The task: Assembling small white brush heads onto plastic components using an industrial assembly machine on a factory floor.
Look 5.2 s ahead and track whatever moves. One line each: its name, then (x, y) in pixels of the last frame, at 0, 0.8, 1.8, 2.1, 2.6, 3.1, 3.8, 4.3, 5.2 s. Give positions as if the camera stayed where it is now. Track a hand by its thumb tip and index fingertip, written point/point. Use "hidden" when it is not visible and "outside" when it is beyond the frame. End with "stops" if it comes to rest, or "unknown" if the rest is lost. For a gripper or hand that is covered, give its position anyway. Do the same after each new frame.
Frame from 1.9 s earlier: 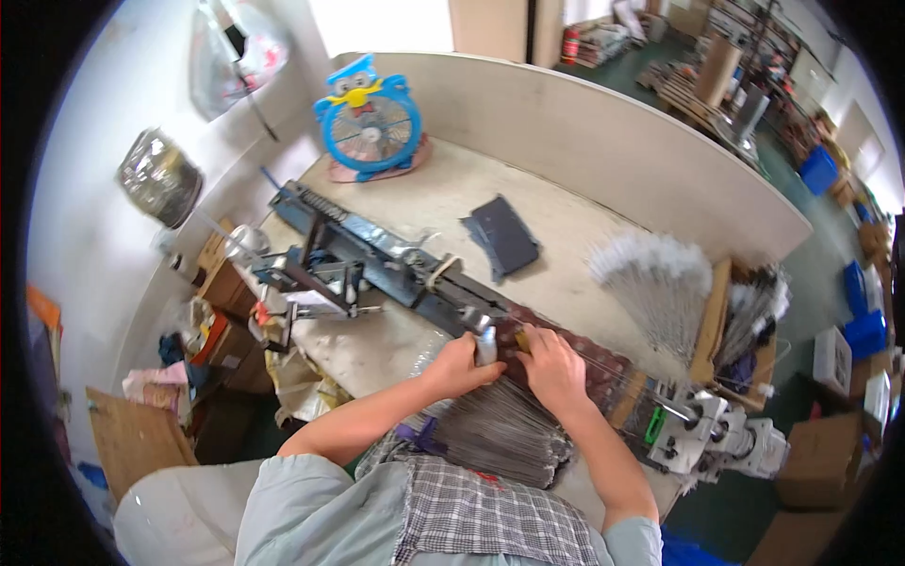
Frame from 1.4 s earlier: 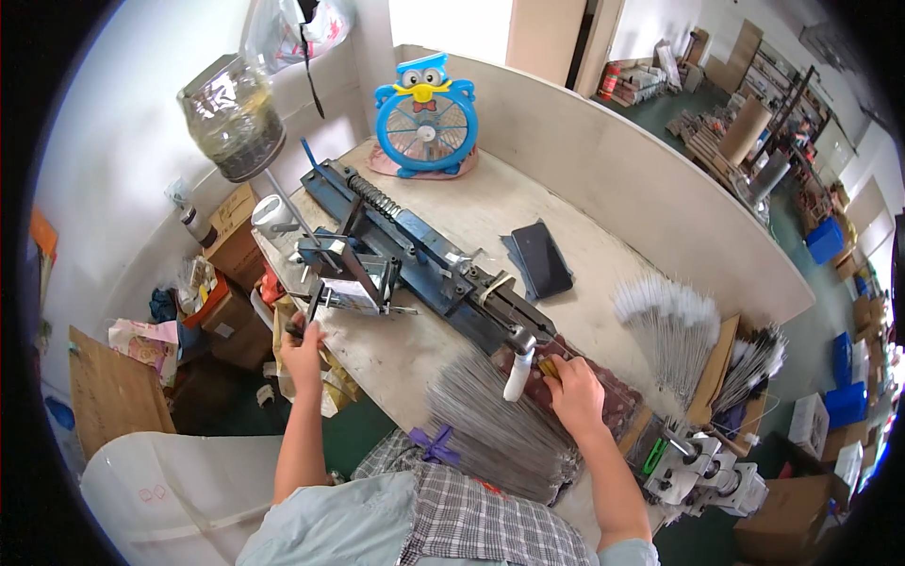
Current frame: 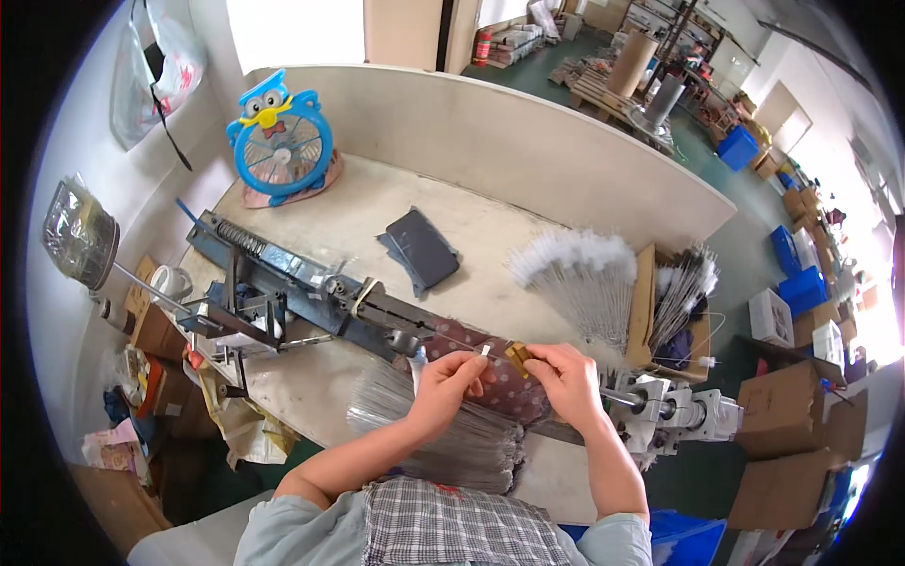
small yellow brass tool: (518, 359) (469, 335) (466, 338) (465, 339) hidden hidden hidden (459, 348) hidden
white bristle tuft: (485, 351) (458, 339) (450, 337) (452, 343) (456, 345) (457, 344) (461, 344) (470, 352) (470, 352)
left hand: (478, 360)/(489, 367) (453, 347)/(465, 352) (445, 348)/(450, 343) (457, 351)/(457, 344) (447, 347)/(455, 346) (445, 347)/(453, 345) (443, 343)/(459, 342) (408, 341)/(454, 340) (238, 371)/(252, 376)
right hand: (532, 364)/(532, 349) (474, 345)/(474, 335) (468, 357)/(465, 341) (478, 359)/(473, 340) (467, 359)/(465, 335) (468, 357)/(465, 336) (481, 362)/(486, 341) (499, 372)/(503, 360) (516, 426)/(522, 424)

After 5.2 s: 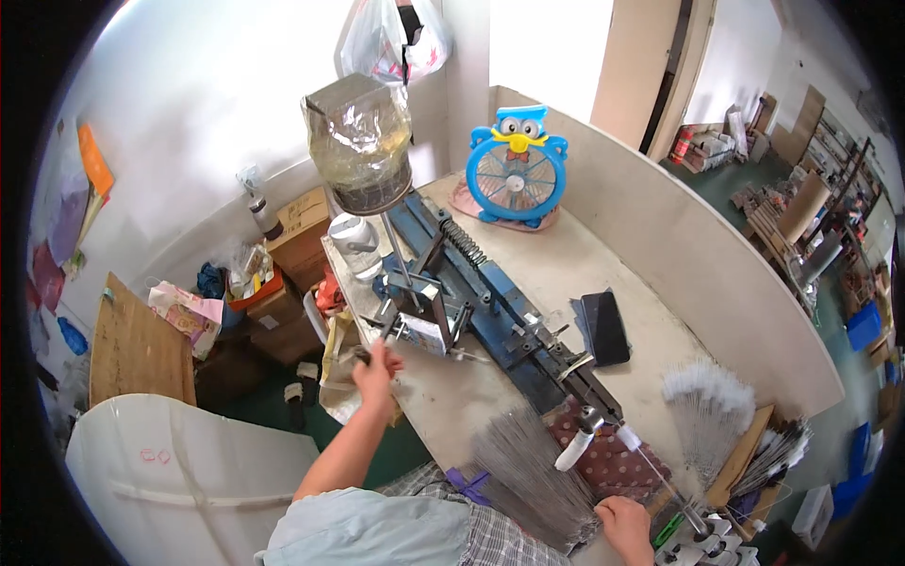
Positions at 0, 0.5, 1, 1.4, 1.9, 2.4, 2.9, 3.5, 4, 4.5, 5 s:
white-handled clamp lever: (573, 450) (573, 450) (573, 450) (577, 457) (548, 425) (548, 425) (548, 425) (548, 425) (538, 400) (569, 447) (564, 436)
thin metal brush wire: hidden hidden hidden hidden hidden hidden (645, 483) (639, 446) (582, 400) (608, 426) (634, 452)
left hand: (378, 341)/(387, 352) (418, 346)/(401, 294) (466, 376)/(462, 349) (611, 438)/(609, 447) (614, 488)/(607, 499) (660, 468)/(663, 464) (641, 487)/(659, 480) (586, 477)/(586, 488) (546, 380)/(559, 419) (586, 430)/(577, 442) (520, 388)/(515, 388)
right hand: (598, 510)/(601, 510) (597, 502)/(600, 502) (610, 495)/(609, 495) (605, 502)/(607, 504) (610, 507)/(612, 503) (612, 521)/(611, 509) (651, 507)/(655, 502) (661, 477)/(663, 473) (595, 415)/(598, 416) (618, 439)/(618, 434) (577, 442)/(586, 440)

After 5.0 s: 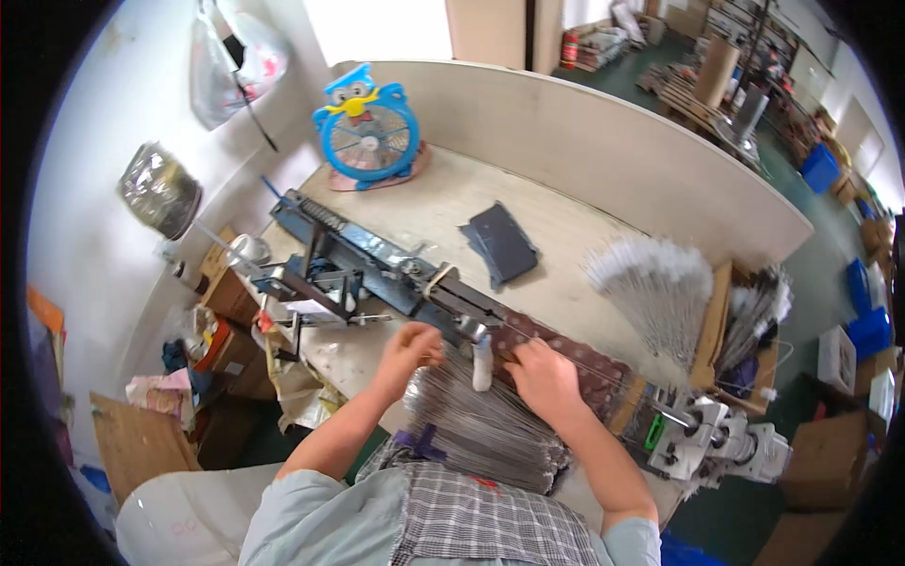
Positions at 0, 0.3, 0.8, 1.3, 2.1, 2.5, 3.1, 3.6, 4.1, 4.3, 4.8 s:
small yellow brass tool: (506, 357) (507, 367) (511, 372) (572, 358) (534, 328) (534, 339) (533, 342) (532, 344) hidden hidden hidden
white bristle tuft: hidden hidden hidden (552, 350) (522, 331) (514, 330) (513, 326) (509, 333) stops
left hand: (432, 332)/(431, 333) (355, 321)/(364, 327) (363, 323)/(369, 328) (543, 360)/(551, 364) (519, 341)/(526, 348) (500, 323)/(528, 344) (508, 337)/(517, 334) (519, 344)/(525, 337) (517, 340)/(523, 333) (502, 337)/(515, 334) (520, 341)/(520, 339)
right hand: (509, 366)/(519, 361) (512, 373)/(522, 367) (528, 381)/(525, 365) (584, 365)/(589, 353) (543, 336)/(546, 327) (536, 338)/(539, 335) (527, 349)/(527, 329) (534, 356)/(535, 336) (539, 355)/(540, 337) (526, 349)/(531, 326) (537, 354)/(540, 337)

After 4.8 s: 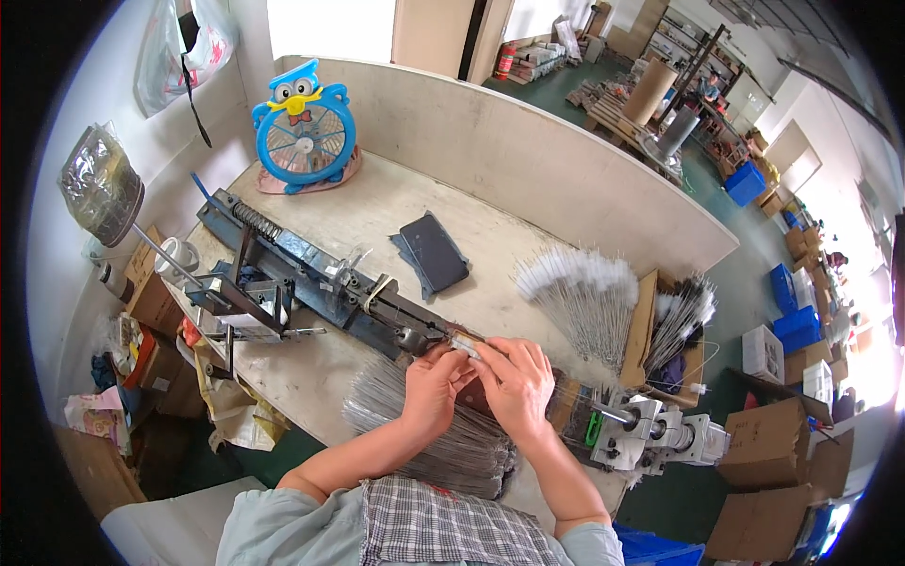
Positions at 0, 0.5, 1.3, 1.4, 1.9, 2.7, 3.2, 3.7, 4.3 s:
white-handled clamp lever: (429, 370) (429, 370) (429, 370) (429, 370) (429, 370) (436, 378) (386, 349) stops
black bristle dispenser handle: (221, 374) (221, 374) (221, 374) (221, 374) (195, 358) (219, 372) stops
thin metal brush wire: (533, 378) (533, 378) (533, 378) (533, 378) (533, 378) (533, 378) (533, 378) (516, 363) hidden
white bristle tuft: (465, 347) (470, 348) (486, 351) (486, 351) (486, 351) (486, 351) (486, 351) (488, 352) hidden
left hand: (460, 352)/(461, 350) (452, 349)/(459, 344) (430, 360)/(448, 359) (416, 372)/(424, 364) (185, 341)/(200, 348) (449, 358)/(463, 373) (408, 373)/(437, 404) (561, 386)/(565, 381) (435, 401)/(438, 391)
right hand: (479, 363)/(481, 348) (477, 363)/(481, 346) (510, 389)/(511, 377) (521, 406)/(515, 392) (517, 432)/(517, 429) (525, 441)/(521, 428) (658, 403)/(658, 388) (603, 379)/(606, 365) (477, 365)/(482, 361)

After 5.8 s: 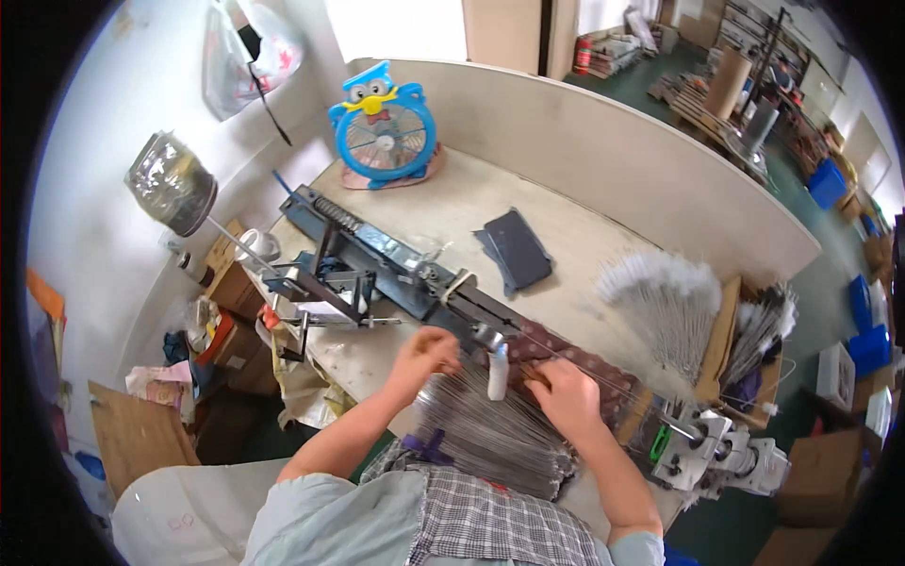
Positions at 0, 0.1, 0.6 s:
small yellow brass tool: hidden (527, 377) (537, 392)
left hand: (448, 348)/(445, 346) (381, 329)/(393, 335) (373, 330)/(380, 336)
right hand: (525, 382)/(533, 372) (529, 387)/(539, 376) (548, 400)/(553, 384)

